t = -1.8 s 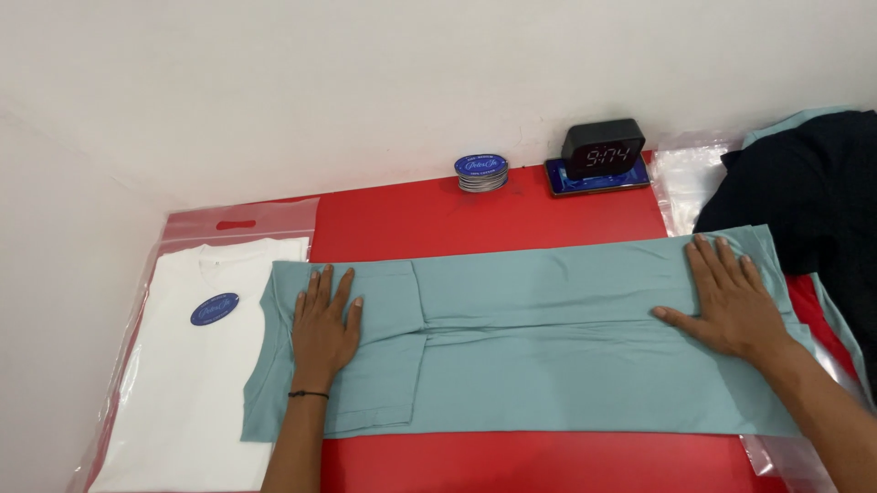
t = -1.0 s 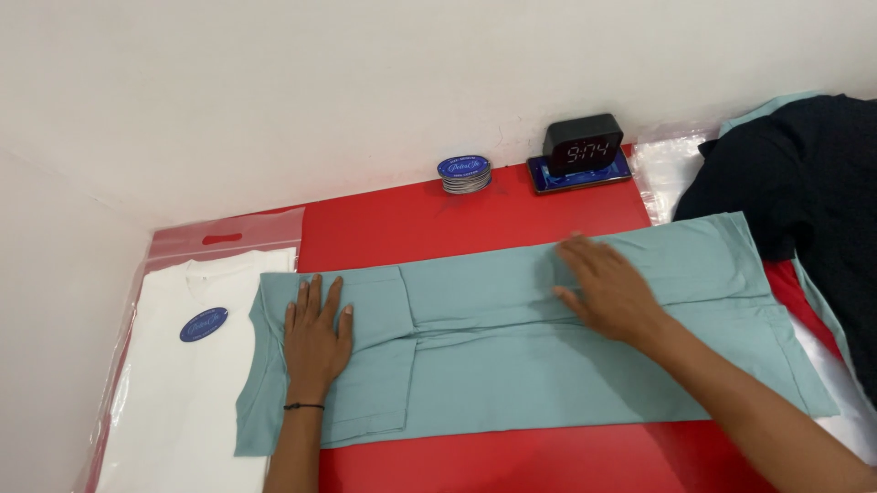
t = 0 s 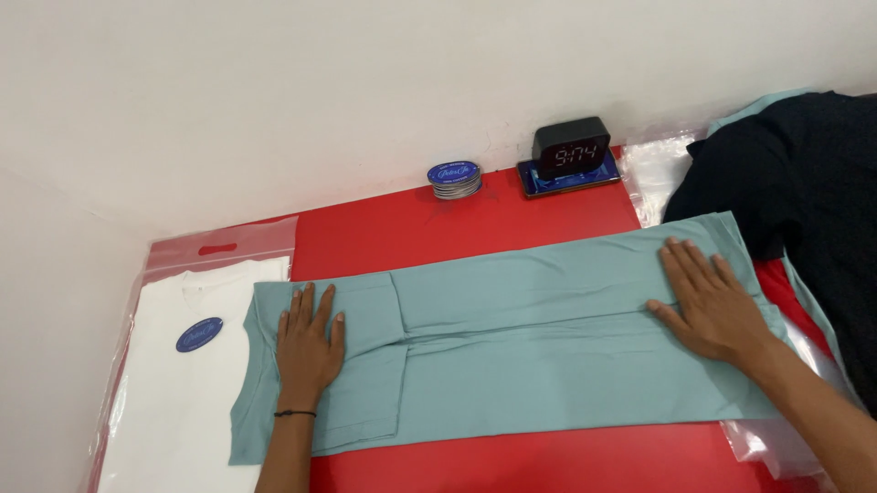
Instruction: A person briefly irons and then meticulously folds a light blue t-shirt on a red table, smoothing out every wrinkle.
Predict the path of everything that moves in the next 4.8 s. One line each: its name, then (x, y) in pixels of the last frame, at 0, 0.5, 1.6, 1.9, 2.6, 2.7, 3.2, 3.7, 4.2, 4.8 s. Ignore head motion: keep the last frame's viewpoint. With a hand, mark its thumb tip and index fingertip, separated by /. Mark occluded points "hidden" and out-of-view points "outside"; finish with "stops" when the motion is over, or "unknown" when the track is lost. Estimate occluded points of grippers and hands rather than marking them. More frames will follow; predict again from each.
light blue t-shirt: (507, 342) (507, 342) (513, 332) (513, 330) (514, 329) (514, 329) (501, 317) (468, 309) (471, 347) (431, 313)
left hand: (338, 317)/(329, 286) (487, 267)/(489, 252) (723, 273)/(731, 279) (725, 269)/(728, 278) (723, 267)/(726, 278) (722, 265)/(726, 277) (702, 253)/(704, 269) (678, 251)/(696, 263) (528, 251)/(549, 245) (327, 287)/(353, 285)
right hand: (650, 305)/(662, 248) (757, 328)/(770, 298) (746, 358)/(773, 341) (761, 341)/(773, 334) (772, 345)/(777, 330) (772, 339)/(777, 323) (746, 359)/(731, 335) (708, 344)/(721, 355) (547, 344)/(545, 330) (353, 379)/(357, 365)

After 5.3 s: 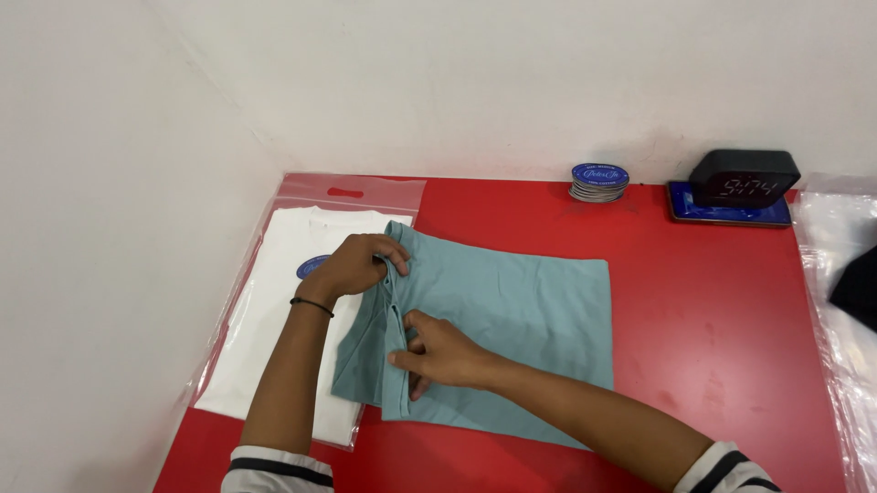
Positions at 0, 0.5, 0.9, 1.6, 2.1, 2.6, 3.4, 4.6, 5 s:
light blue t-shirt: (493, 326) (484, 333) (504, 344) (571, 344) (584, 358) stops
left hand: (379, 267)/(408, 274) (365, 260)/(385, 257) (511, 295)/(519, 270) (523, 273)/(504, 239) (551, 334)/(530, 268) (549, 318)/(519, 262) (506, 249)/(497, 243) (584, 276)/(587, 248) (538, 265)/(519, 234)
right hand: (393, 358)/(395, 346) (422, 372)/(405, 334) (567, 318)/(568, 281) (652, 342)/(660, 301) (650, 342)/(644, 309) (659, 385)/(662, 381) (666, 275)/(674, 265) (602, 281)/(602, 252) (623, 279)/(647, 244)

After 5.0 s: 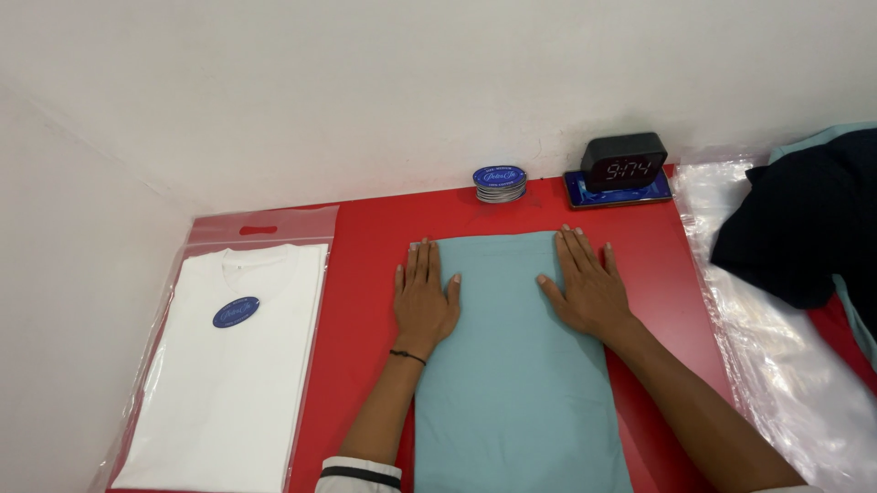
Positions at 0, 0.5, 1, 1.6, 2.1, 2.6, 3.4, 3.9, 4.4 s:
light blue t-shirt: (513, 362) (513, 362) (516, 354) (527, 333) stops
left hand: (457, 275)/(436, 247) (501, 310)/(493, 269) (462, 300)/(441, 266) (461, 317)/(432, 325) (497, 292)/(485, 260) (440, 290)/(427, 262) (459, 281)/(441, 254) (522, 328)/(515, 287) (445, 342)/(435, 301)
right hand: (539, 275)/(557, 237) (513, 352)/(512, 299) (554, 312)/(565, 268) (555, 319)/(550, 278) (521, 312)/(527, 271) (597, 297)/(613, 257) (576, 293)/(587, 251) (549, 326)/(553, 282) (620, 330)/(636, 280)

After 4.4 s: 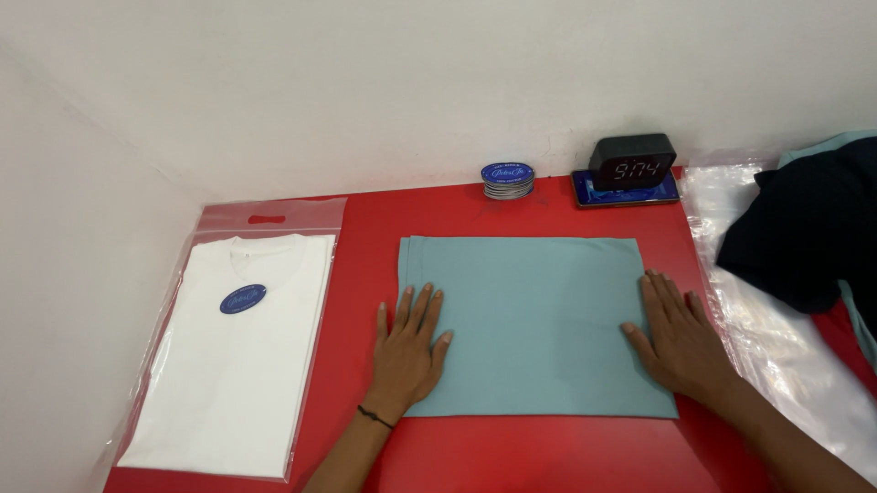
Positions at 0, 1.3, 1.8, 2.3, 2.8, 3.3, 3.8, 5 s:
left hand: (449, 333)/(441, 292) (527, 353)/(528, 312) (465, 351)/(456, 305) (491, 292)/(484, 263) (467, 272)/(462, 246) (448, 265)/(440, 240) (441, 258)/(434, 248) (501, 328)/(499, 303)
right hand: (623, 327)/(641, 278) (559, 361)/(562, 306) (621, 358)/(631, 299) (550, 303)/(554, 258) (604, 274)/(613, 237) (608, 265)/(612, 245) (620, 258)/(621, 245) (602, 333)/(597, 305)

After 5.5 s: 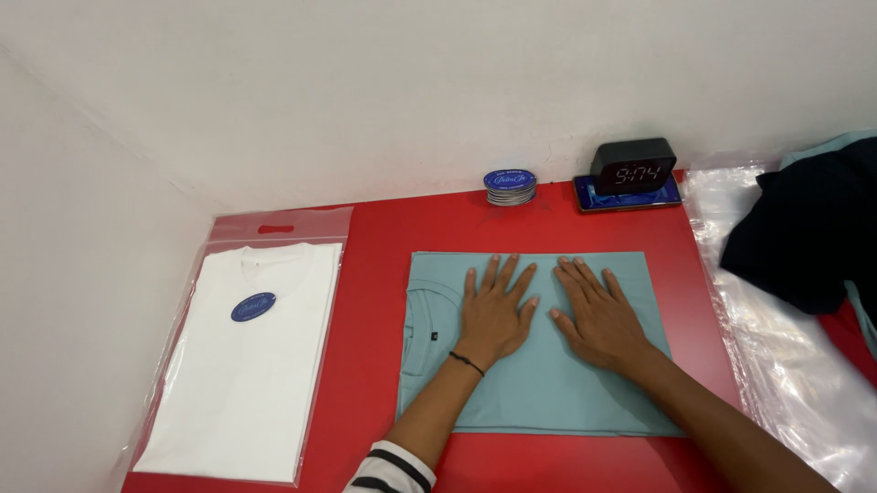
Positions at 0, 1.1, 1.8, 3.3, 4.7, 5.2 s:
light blue t-shirt: (534, 342) (534, 342) (534, 342) (516, 355) (523, 325) (519, 325)
left hand: (535, 299)/(529, 266) (539, 350)/(517, 299) (523, 377)/(521, 330) (491, 366)/(464, 307) (493, 320)/(489, 287) (459, 297)/(441, 268)
right hand: (552, 310)/(555, 274) (570, 333)/(580, 284) (567, 381)/(572, 322) (561, 372)/(552, 323) (555, 323)/(553, 292) (553, 294)/(569, 257)

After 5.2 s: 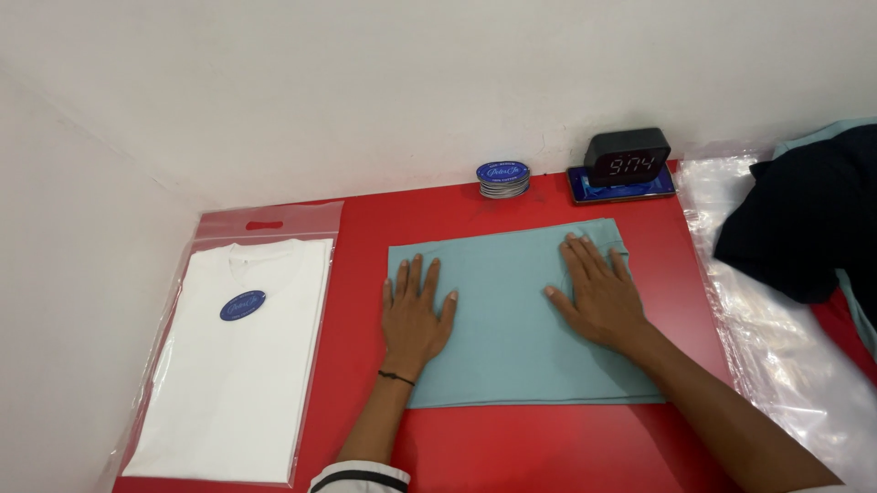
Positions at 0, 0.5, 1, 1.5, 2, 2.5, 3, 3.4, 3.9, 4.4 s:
light blue t-shirt: (515, 318) (515, 318) (515, 318) (515, 318) (515, 318) (517, 322) (519, 325) (521, 350) stops
left hand: (455, 291)/(435, 262) (444, 312)/(428, 275) (470, 362)/(468, 318) (390, 297)/(383, 263) (406, 264)/(411, 241) (404, 262)/(403, 250) (386, 291)/(386, 287) (390, 371)/(395, 369) (391, 398)/(403, 394) (389, 387)/(402, 380)
right hand: (549, 287)/(565, 249) (576, 326)/(600, 274) (573, 376)/(585, 311) (616, 316)/(615, 286) (587, 244)/(582, 219) (582, 246)/(581, 232) (627, 284)/(624, 273) (652, 366)/(639, 347) (656, 390)/(639, 376) (655, 398)/(636, 380)

